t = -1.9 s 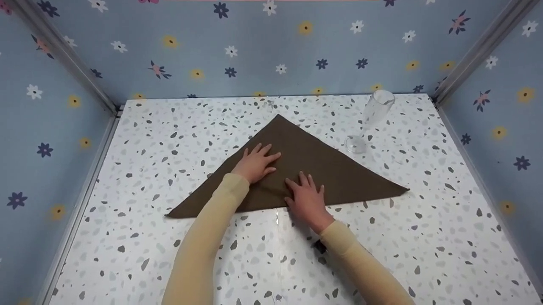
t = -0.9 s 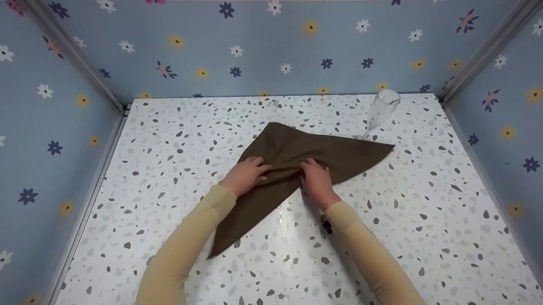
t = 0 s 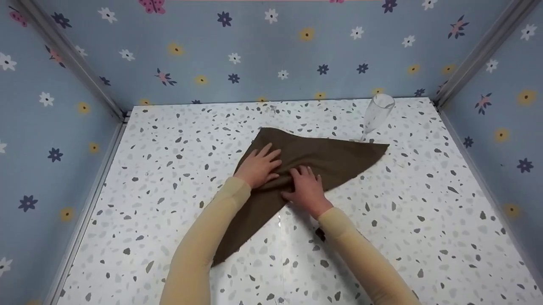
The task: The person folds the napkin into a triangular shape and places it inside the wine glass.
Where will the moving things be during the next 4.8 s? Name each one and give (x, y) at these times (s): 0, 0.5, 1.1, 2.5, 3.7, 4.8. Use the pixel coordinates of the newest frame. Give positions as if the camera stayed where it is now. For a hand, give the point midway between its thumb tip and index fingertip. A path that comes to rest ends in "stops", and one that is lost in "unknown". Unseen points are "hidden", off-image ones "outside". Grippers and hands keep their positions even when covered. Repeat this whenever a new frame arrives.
brown cloth napkin: (284, 174) (285, 174) (281, 178) (279, 181) (275, 187) (270, 190)
left hand: (274, 165) (273, 165) (265, 173) (276, 172) (269, 176) (275, 165)
right hand: (280, 177) (278, 178) (280, 180) (280, 184) (280, 189) (276, 194)

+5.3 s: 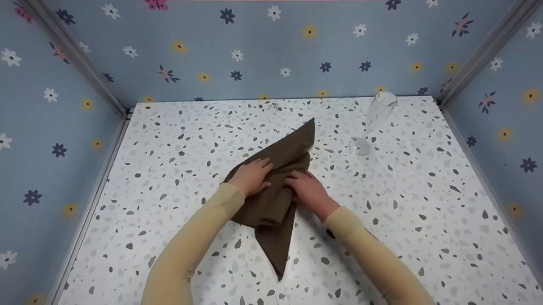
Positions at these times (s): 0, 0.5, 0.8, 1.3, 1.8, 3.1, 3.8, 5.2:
left hand: (266, 170) (258, 182) stops
right hand: (283, 184) (284, 173) (298, 175) (291, 189) (277, 213) (317, 206) (308, 217) (293, 203)

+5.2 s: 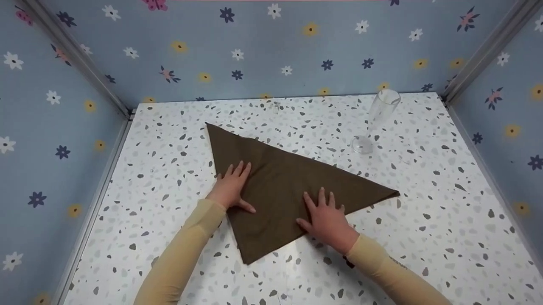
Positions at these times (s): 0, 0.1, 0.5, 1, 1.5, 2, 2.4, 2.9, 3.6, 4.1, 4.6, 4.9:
left hand: (246, 183) (246, 183) (246, 187) (250, 198) (259, 204) (263, 204) (263, 202) (268, 217) (268, 216) (267, 215) (266, 217) (269, 224)
right hand: (295, 203) (296, 202) (300, 200) (310, 193) (307, 199) unknown

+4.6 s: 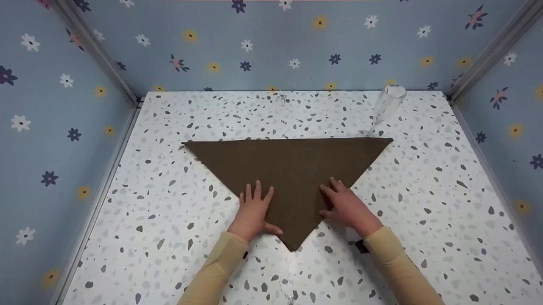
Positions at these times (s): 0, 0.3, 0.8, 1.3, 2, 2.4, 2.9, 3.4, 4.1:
left hand: (270, 205) (273, 212) (283, 235) (282, 233) (282, 229) (283, 222) (284, 216) (279, 216) (278, 215)
right hand: (314, 195) (312, 207) (299, 230) (297, 230) (295, 228) (294, 230) (296, 225) (298, 218) (293, 216)

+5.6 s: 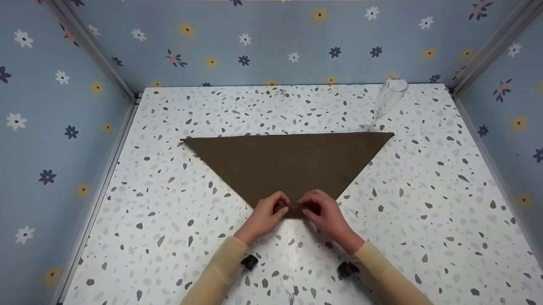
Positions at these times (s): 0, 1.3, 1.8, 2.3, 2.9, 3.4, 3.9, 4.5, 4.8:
left hand: (282, 202) (284, 205) (283, 196) (281, 192) (287, 197) (284, 193) (284, 189) stops
right hand: (294, 202) (294, 202) (293, 197) (290, 197) (292, 190) (294, 188) (296, 186) (291, 191) (291, 189)

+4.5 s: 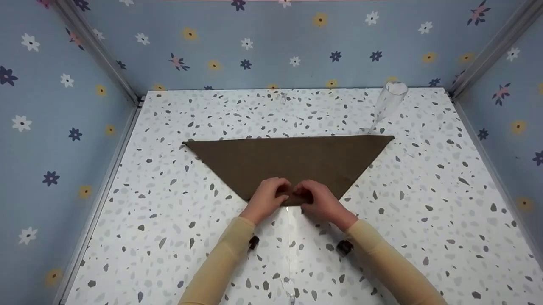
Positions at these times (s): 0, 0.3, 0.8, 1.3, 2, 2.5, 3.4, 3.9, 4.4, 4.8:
left hand: (284, 188) (286, 190) (285, 186) (284, 180) (283, 180) (286, 183) (281, 177) stops
right hand: (292, 194) (292, 191) (294, 184) (293, 183) (293, 182) (294, 180) stops

